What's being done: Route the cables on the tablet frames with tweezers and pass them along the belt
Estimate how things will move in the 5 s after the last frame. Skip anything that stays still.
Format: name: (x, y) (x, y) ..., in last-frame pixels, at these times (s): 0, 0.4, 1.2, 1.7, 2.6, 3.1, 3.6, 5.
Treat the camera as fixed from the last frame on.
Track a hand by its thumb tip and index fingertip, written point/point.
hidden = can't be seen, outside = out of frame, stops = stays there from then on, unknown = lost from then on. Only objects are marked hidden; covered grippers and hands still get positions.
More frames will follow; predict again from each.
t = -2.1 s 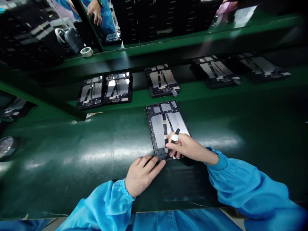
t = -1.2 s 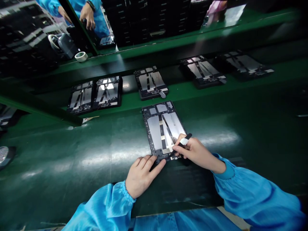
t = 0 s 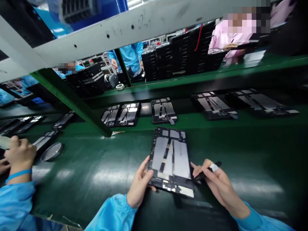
black tweezers: (208, 171) (198, 165) (199, 166) (198, 161) (216, 177) (235, 192) (193, 189) (191, 191)
open tablet frame: (171, 160) (139, 114) (131, 118) stops
open tablet frame with curved cable: (129, 114) (129, 114) (128, 112) (127, 107) (182, 155) (185, 158) (185, 155) (185, 155)
left hand: (153, 169)/(148, 156) (127, 122)/(123, 117) (118, 121)/(116, 121) (120, 110)/(123, 112) (165, 182)/(162, 160) (173, 191)/(171, 172) (177, 185)/(177, 184) (167, 190)/(177, 185)
right hand: (203, 166)/(204, 173) (193, 161)/(194, 167) (195, 160)/(194, 167) (194, 155)/(186, 158) (209, 189)/(205, 160) (212, 189)/(208, 171) (181, 182)/(174, 176) (182, 184)/(175, 174)

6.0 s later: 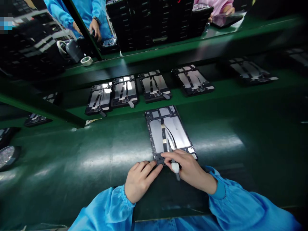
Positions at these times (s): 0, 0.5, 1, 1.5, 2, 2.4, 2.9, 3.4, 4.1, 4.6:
black tweezers: (175, 166) (191, 170) (198, 164) (185, 171) (178, 184) (186, 158) (170, 143) (171, 143) (185, 148) (184, 149)
left hand: (154, 171)/(162, 165) (157, 170)/(164, 162) (155, 171)/(164, 163) (155, 173)/(162, 166) (161, 207)/(169, 203) (160, 197)/(167, 192) (155, 172)/(159, 167) (155, 171)/(159, 166) (155, 171)/(163, 165) (155, 171)/(163, 165)
right hand: (168, 160)/(159, 155) (179, 166)/(171, 160) (184, 161)/(180, 161) (175, 169)/(171, 168) (167, 189)/(171, 189) (172, 163)/(176, 166) (161, 151)/(165, 151) (161, 150)/(165, 152) (175, 150)/(179, 154) (173, 151)/(177, 155)

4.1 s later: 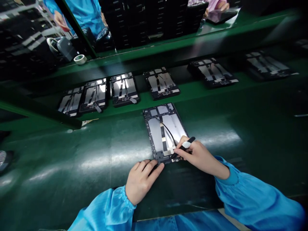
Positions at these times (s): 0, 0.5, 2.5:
black tweezers: (184, 146) (183, 147) (201, 130)
open tablet frame with gray tab: (94, 96) (94, 96) (74, 91)
left hand: (154, 171)/(162, 164) (155, 170)/(162, 164) (67, 95)/(70, 99)
right hand: (174, 149)/(178, 152) (173, 149)/(177, 153) (194, 124)/(186, 127)

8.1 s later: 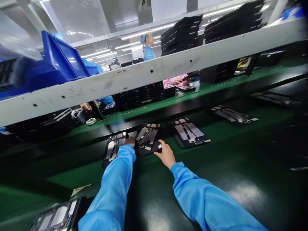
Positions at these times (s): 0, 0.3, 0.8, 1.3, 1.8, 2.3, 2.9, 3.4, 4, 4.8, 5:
black tweezers: (160, 147) (159, 146) (160, 147) (201, 228) outside outside outside outside outside outside outside
open tablet frame: (148, 138) (148, 140) (145, 144) (166, 209) (160, 211) (157, 208) stops
left hand: (141, 137)/(139, 135) (138, 147)/(136, 147) (139, 153)/(136, 151) outside/(149, 221) outside outside outside outside outside outside outside
right hand: (156, 152)/(158, 141) (154, 154)/(156, 141) (155, 154)/(155, 144) outside/(188, 209) outside/(186, 228) outside outside outside outside outside outside

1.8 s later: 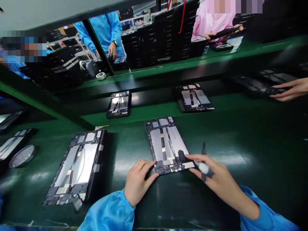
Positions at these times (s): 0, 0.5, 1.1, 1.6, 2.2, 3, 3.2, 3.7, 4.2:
black tweezers: (204, 166) (172, 167) (174, 167) (173, 169) (172, 171) (187, 177) (187, 175) (193, 172) (184, 181)
left hand: (158, 173)/(156, 164) (162, 171)/(162, 168) (162, 170)/(162, 170) (162, 173)/(162, 174) (154, 179)/(162, 172) (156, 179)/(163, 171) (156, 179)/(163, 172) (155, 179)/(163, 171) (154, 180)/(161, 174)
right hand: (191, 168)/(185, 157) (168, 166)/(163, 166) (167, 167)/(164, 165) (170, 170)/(162, 167) (171, 170)/(160, 166) (173, 173)/(171, 171) (173, 172)/(170, 171) (180, 169)/(178, 171) (173, 178)/(170, 177)

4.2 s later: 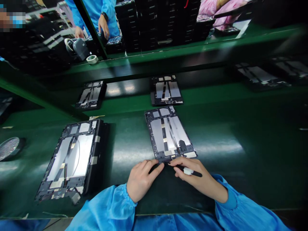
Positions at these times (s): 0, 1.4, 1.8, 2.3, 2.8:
black tweezers: (187, 171) (180, 145) (171, 142) (170, 143) (185, 147)
left hand: (155, 170)/(162, 165) (161, 183)/(167, 177) (159, 170)/(161, 166) (158, 169)/(163, 165) (156, 169)/(164, 163)
right hand: (175, 168)/(171, 168) (170, 151)/(175, 152) (161, 150)/(166, 151) (161, 150)/(165, 151) (176, 149)/(178, 153)

